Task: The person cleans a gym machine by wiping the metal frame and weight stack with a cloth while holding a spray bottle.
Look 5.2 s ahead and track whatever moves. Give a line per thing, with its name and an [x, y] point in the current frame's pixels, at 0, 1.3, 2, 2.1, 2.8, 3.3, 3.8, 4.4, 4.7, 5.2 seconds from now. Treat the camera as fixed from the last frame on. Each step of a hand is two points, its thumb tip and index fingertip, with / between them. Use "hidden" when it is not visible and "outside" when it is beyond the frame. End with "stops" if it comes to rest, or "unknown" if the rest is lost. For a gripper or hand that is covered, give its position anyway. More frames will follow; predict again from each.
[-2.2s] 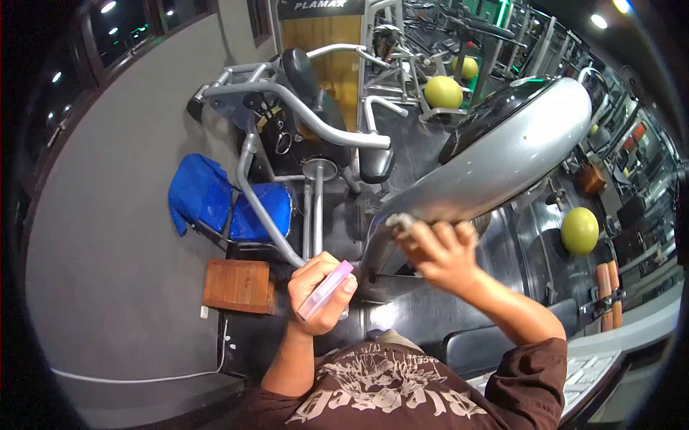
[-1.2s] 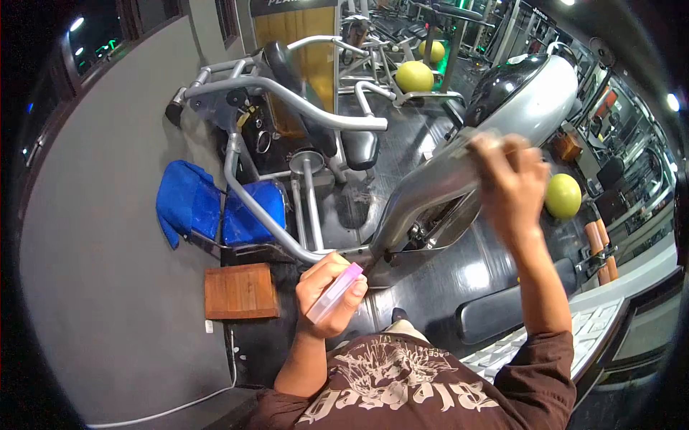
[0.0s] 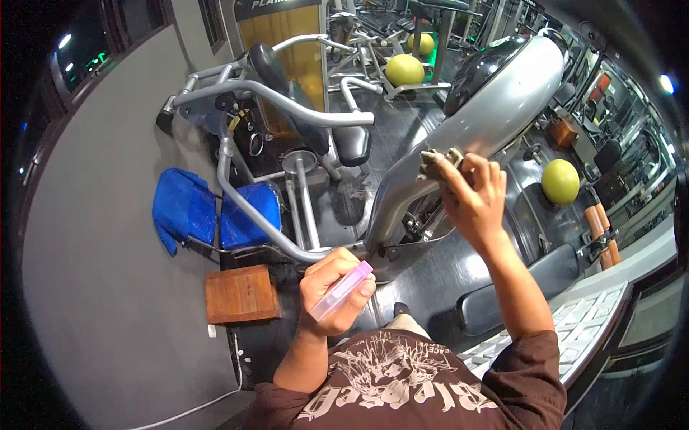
clear spray bottle with pink top: [341, 291] [319, 294] [304, 311] [304, 313] [308, 322] [318, 321] [310, 320] [293, 316] [286, 313] [293, 312]
olive-beige cleaning cloth: [440, 166] [461, 142] [447, 153] [447, 155] [414, 173] [417, 163] [416, 164] [423, 168] [442, 141] [436, 127]
left hand: [371, 282]/[367, 275] [350, 284]/[344, 276] [331, 299]/[326, 291] [330, 301]/[326, 293] [337, 311]/[331, 303] [348, 312]/[341, 305] [338, 309]/[333, 304] [319, 305]/[314, 300] [313, 301]/[308, 296] [317, 305]/[317, 299]
right hand: [449, 182]/[439, 157] [463, 157]/[463, 129] [449, 166]/[448, 141] [448, 166]/[447, 141] [427, 186]/[409, 170] [420, 178]/[408, 165] [424, 178]/[411, 164] [435, 180]/[418, 165] [447, 157]/[437, 131] [449, 145]/[435, 115]

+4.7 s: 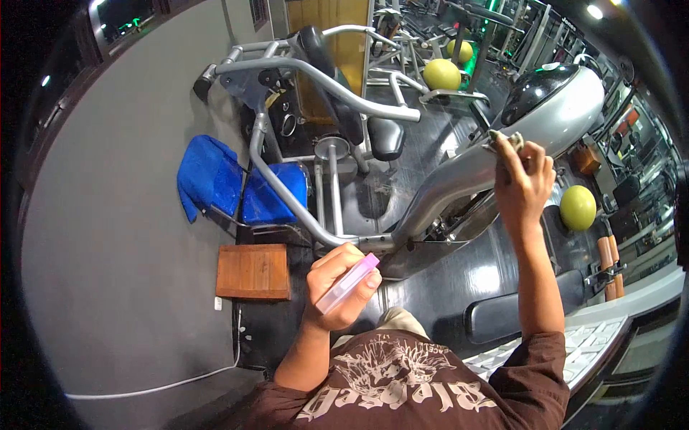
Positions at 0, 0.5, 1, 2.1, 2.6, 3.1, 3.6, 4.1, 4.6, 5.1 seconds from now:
clear spray bottle with pink top: [347, 285] [356, 285] [344, 303] [358, 274] [348, 295] [382, 287] [365, 305] [326, 324] [368, 279] [376, 279]
olive-beige cleaning cloth: [504, 146] [501, 133] [462, 189] [506, 139] [437, 172] [540, 109] [494, 164] [441, 191] [571, 121] [428, 205]
left hand: [378, 275]/[372, 269] [384, 278]/[381, 273] [371, 291]/[367, 287] [380, 265]/[378, 263] [371, 280]/[367, 278] [411, 279]/[406, 274] [394, 298]/[389, 292] [349, 314]/[346, 307] [396, 274]/[390, 269] [404, 271]/[396, 267]
right hand: [504, 161]/[502, 136] [509, 150]/[502, 122] [416, 182]/[430, 168] [450, 150]/[455, 152] [406, 186]/[409, 183] [539, 109]/[542, 107] [446, 173]/[446, 167] [404, 203]/[406, 196] [581, 129]/[582, 117] [433, 217]/[419, 205]

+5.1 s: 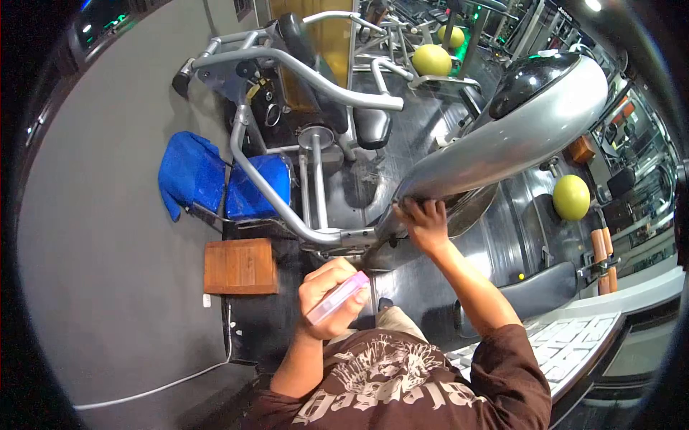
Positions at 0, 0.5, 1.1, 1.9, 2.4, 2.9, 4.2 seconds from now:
clear spray bottle with pink top: [337, 299] [340, 295] [340, 310] [354, 301] [361, 291] [370, 283] [343, 299]
olive-beige cleaning cloth: [407, 204] [582, 148] [412, 219] [417, 226] [501, 189] [521, 200] [487, 181]
left hand: [367, 293]/[361, 285] [367, 285]/[363, 279] [362, 298]/[360, 296] [374, 289]/[371, 286] [382, 276]/[374, 276] [391, 268]/[386, 266] [361, 285]/[358, 286]
right hand: [413, 217]/[397, 204] [576, 142]/[592, 130] [411, 231]/[410, 216] [418, 229]/[426, 215] [502, 181]/[514, 173] [523, 210]/[540, 187] [483, 183]/[492, 179]

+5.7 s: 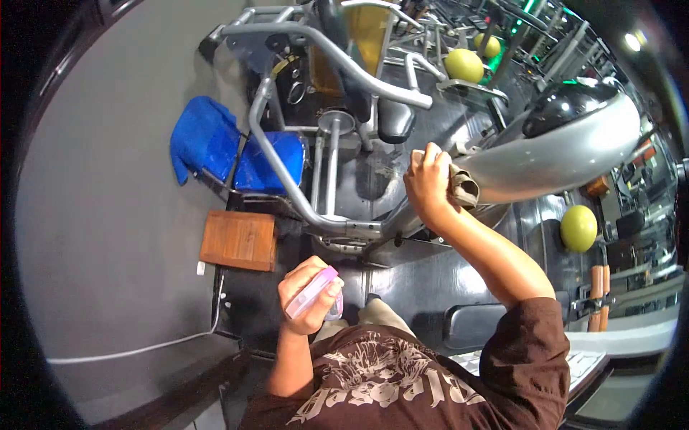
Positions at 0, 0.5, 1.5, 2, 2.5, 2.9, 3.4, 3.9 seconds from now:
clear spray bottle with pink top: [315, 295] [306, 308] [356, 318] [340, 331] [354, 323] [359, 330] [368, 321] [376, 315]
olive-beige cleaning cloth: [463, 187] [410, 193] [543, 152] [403, 213] [421, 198] [396, 203] [411, 205] [400, 210]
left hand: [334, 285]/[335, 283] [322, 293]/[320, 292] [373, 302]/[368, 299] [355, 315]/[350, 313] [370, 307]/[364, 305] [375, 314]/[369, 312] [385, 307]/[378, 302] [395, 302]/[386, 297]
right hand: [414, 175]/[424, 170] [392, 196]/[396, 192] [487, 161]/[484, 151] [386, 231]/[384, 226] [396, 224]/[398, 216] [386, 230]/[383, 225] [398, 233]/[398, 224] [386, 231]/[385, 226]

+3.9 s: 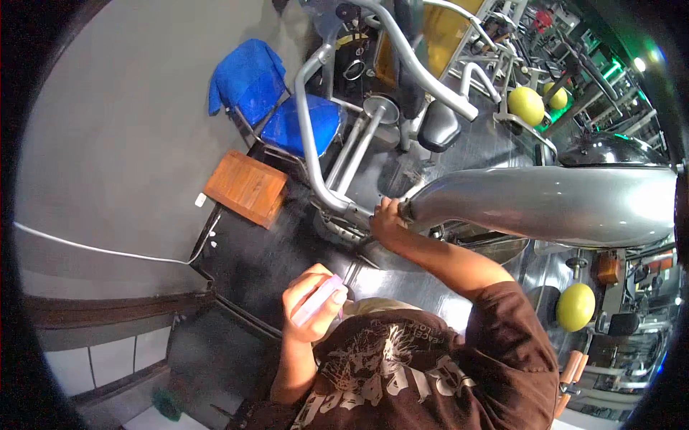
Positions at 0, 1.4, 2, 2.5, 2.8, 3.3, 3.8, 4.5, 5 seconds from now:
clear spray bottle with pink top: [319, 301] [340, 300] [339, 293] [330, 291] [333, 289] [326, 301] [330, 296] [310, 282] [285, 280]
left hand: [344, 296]/[339, 287] [368, 294]/[362, 287] [368, 287]/[362, 279] [357, 283]/[352, 278] [360, 281]/[355, 274] [353, 292]/[349, 285] [356, 286]/[351, 283] [335, 275]/[331, 267] [307, 269]/[304, 269]

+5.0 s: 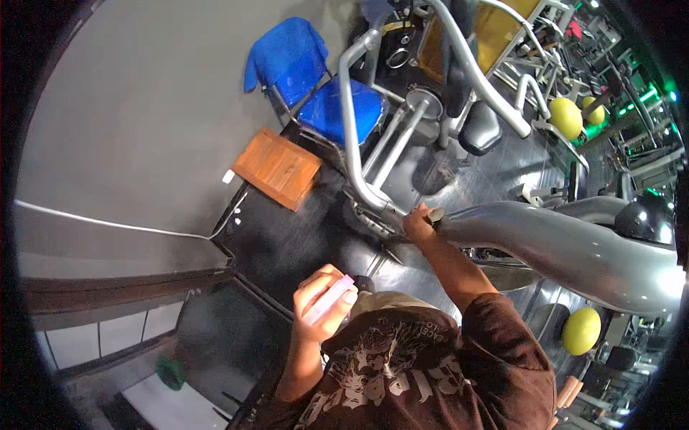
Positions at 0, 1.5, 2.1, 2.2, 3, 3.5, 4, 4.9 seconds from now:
clear spray bottle with pink top: [328, 300] [302, 327] [325, 340] [332, 335] [297, 298] [269, 299] [273, 293] [263, 316]
olive-beige cleaning cloth: [435, 216] [439, 208] [463, 203] [473, 206] [506, 199] [467, 201] [453, 210] [454, 207]
left hand: [352, 292]/[349, 290] [323, 316]/[318, 313] [349, 333]/[348, 324] [357, 331]/[357, 320] [325, 299]/[325, 287] [294, 292]/[289, 289] [294, 283]/[291, 280] [283, 306]/[278, 300]
right hand: [414, 221]/[419, 218] [409, 223]/[412, 220] [433, 231]/[431, 221] [441, 238]/[445, 223] [457, 200]/[465, 196] [428, 207]/[433, 201] [421, 206]/[426, 204] [425, 218]/[431, 215]

